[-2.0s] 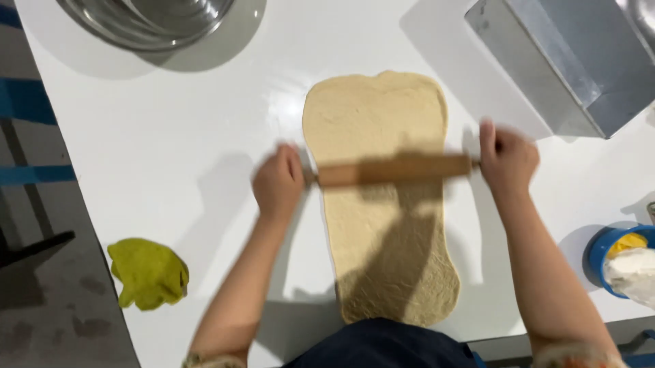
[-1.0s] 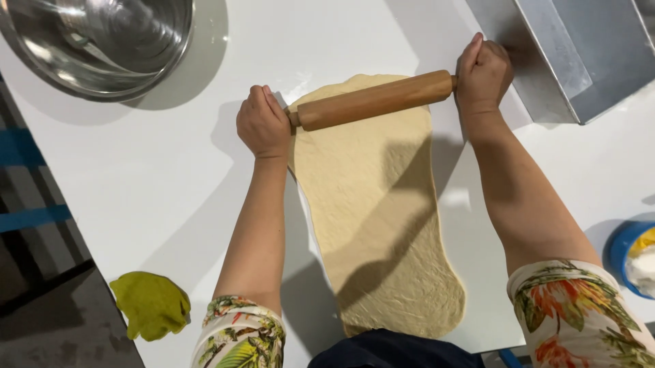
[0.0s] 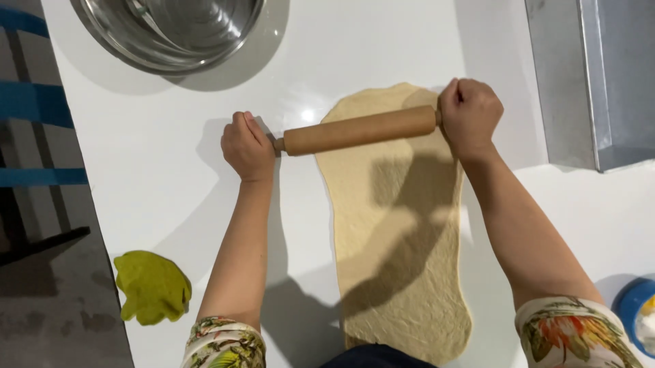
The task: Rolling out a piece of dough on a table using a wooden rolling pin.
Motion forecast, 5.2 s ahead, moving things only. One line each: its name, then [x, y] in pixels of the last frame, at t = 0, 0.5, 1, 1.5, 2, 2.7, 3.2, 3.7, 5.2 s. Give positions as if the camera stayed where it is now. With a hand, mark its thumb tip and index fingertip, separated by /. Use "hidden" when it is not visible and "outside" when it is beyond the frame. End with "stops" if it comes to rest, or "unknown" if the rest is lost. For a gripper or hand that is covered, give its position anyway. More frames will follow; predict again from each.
wooden rolling pin: [360, 131] [365, 98] [406, 117] [401, 64] [370, 138] [384, 95] [397, 235] outside [442, 257]
rectangular metal loaf pan: [604, 77] [604, 77] [604, 77] [609, 54] [579, 150] stops
left hand: [248, 114]/[251, 123] [239, 79]/[249, 99] [305, 58]/[303, 69] [292, 25]/[291, 41] [268, 117]/[268, 127] [263, 76]/[268, 94] [301, 220]/[301, 224] [320, 343]/[321, 341] [361, 221]/[354, 222]
right hand: [454, 81]/[458, 105] [465, 27]/[471, 66] [513, 100]/[496, 123] [512, 21]/[504, 49] [464, 91]/[464, 115] [490, 28]/[490, 67] [486, 202]/[486, 218] [485, 352]/[484, 362] [536, 245]/[529, 257]

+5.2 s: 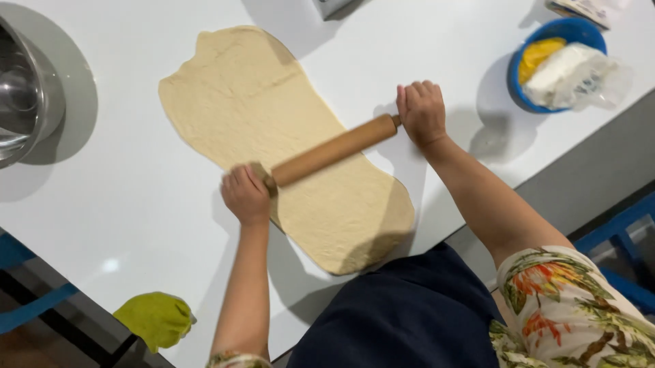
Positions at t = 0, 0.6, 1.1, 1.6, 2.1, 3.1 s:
wooden rolling pin: [334, 150] [405, 252] [370, 230] [381, 258] [365, 280] [412, 255]
left hand: [248, 166]/[249, 171] [335, 269]/[333, 270] [301, 265]/[302, 267] [309, 284]/[307, 286] [292, 294]/[291, 295] [349, 292]/[350, 298]
right hand: [401, 87]/[407, 101] [469, 196]/[475, 211] [419, 168]/[430, 180] [430, 197]/[442, 204] [419, 237]/[430, 239] [456, 193]/[468, 197]

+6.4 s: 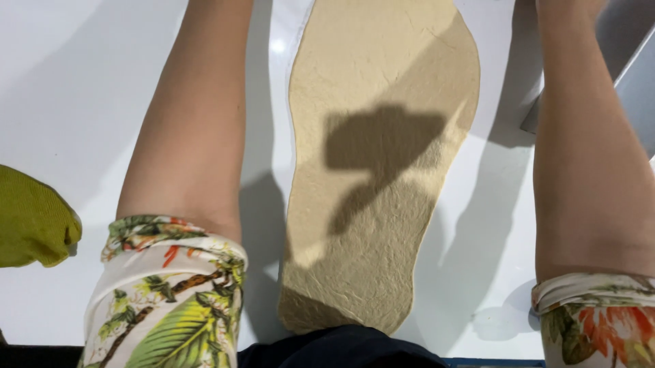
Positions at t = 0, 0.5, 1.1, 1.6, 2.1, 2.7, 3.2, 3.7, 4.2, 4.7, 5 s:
wooden rolling pin: hidden hidden [382, 93] [343, 302] [338, 365] [380, 254] [398, 169] [367, 348] [358, 330] [332, 359] [359, 351]
right hand: [558, 10]/[550, 31] outside/[546, 4] [535, 67]/[523, 93] [436, 284]/[434, 289] [421, 357]/[421, 362] [486, 230]/[478, 231] [516, 161]/[504, 168] [456, 328]/[451, 330] [451, 325]/[447, 329] [415, 355]/[416, 357] [443, 336]/[440, 342]

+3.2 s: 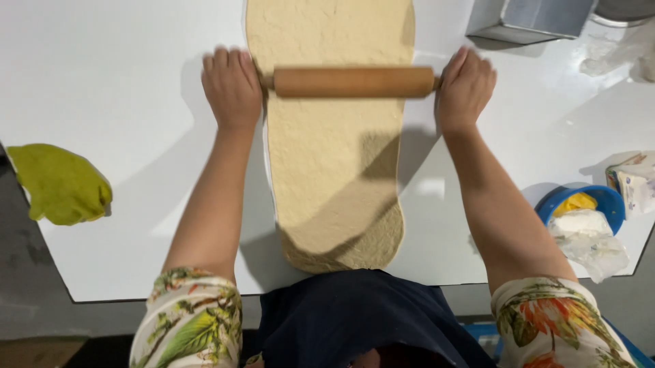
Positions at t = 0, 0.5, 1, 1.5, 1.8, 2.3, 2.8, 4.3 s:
wooden rolling pin: [353, 82] [363, 264] [351, 247] [333, 279] [357, 269] [363, 176] [370, 86] [299, 26]
left hand: [242, 56]/[244, 64] [281, 254]/[280, 254] [264, 231]/[261, 233] [252, 260]/[249, 259] [272, 256]/[269, 260] [266, 162]/[266, 170] [260, 53]/[263, 65] outside
right hand: [462, 54]/[457, 68] [446, 236]/[444, 241] [437, 229]/[438, 238] [410, 266]/[414, 272] [434, 245]/[436, 255] [456, 142]/[452, 150] [481, 63]/[469, 76] [369, 106]/[372, 110]

